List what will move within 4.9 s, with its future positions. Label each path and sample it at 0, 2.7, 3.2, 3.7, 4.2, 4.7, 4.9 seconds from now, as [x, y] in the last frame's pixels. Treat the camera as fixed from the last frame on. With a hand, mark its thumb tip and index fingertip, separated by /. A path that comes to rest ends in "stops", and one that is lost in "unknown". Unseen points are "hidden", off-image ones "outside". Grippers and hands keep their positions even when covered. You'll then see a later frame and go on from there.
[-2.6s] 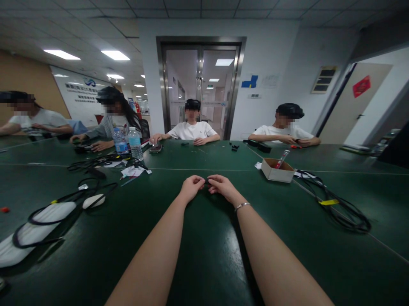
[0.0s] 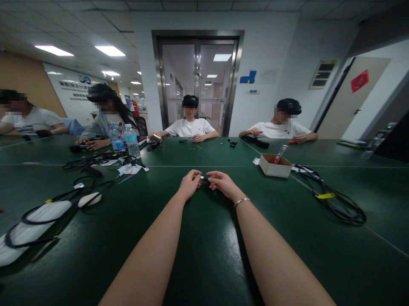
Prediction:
small black plastic part with a silver tip: [205, 178] [199, 177] [198, 179] [197, 179] [193, 177] [195, 172] [196, 171]
left hand: [200, 175]/[202, 175] [202, 180]/[204, 179] [202, 180]/[202, 179] [202, 181]/[200, 178] [192, 173]/[193, 172] [191, 170]/[190, 166] [192, 171]/[192, 167]

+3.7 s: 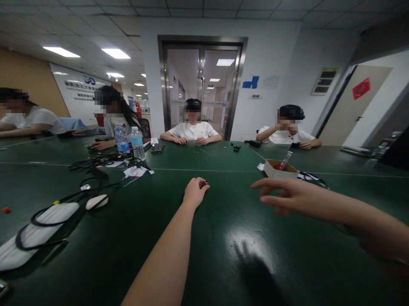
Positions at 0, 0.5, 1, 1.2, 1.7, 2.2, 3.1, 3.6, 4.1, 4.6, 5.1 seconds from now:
small black plastic part with a silver tip: [203, 184] [199, 181] [200, 176] [202, 175] [205, 177] stops
left hand: [208, 186]/[206, 183] [198, 178]/[198, 177] [197, 174]/[195, 170] [198, 175]/[197, 172] [199, 177]/[200, 175] [199, 175]/[200, 176] [201, 176]/[200, 179] [201, 174]/[199, 182] [200, 173]/[200, 185] [202, 175]/[201, 182] [201, 175]/[202, 178]

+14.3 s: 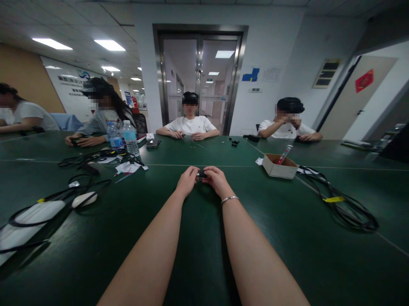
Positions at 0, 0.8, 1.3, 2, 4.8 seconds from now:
small black plastic part with a silver tip: [201, 174] [200, 174] [200, 174] [200, 174] [205, 182]
left hand: [196, 171]/[200, 171] [196, 168]/[198, 169] [197, 169]/[197, 172] [196, 170]/[194, 164] [145, 215]/[150, 201]
right hand: [204, 172]/[205, 170] [203, 173]/[203, 170] [203, 174]/[202, 170] [202, 174]/[202, 170] [201, 191]/[202, 184]

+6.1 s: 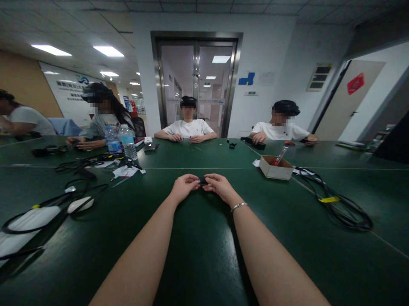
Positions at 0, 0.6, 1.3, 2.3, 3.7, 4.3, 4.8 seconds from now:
left hand: [201, 182]/[198, 180] [197, 175]/[195, 180] [195, 175]/[195, 180] [195, 177]/[196, 180] [200, 182]/[198, 178] stops

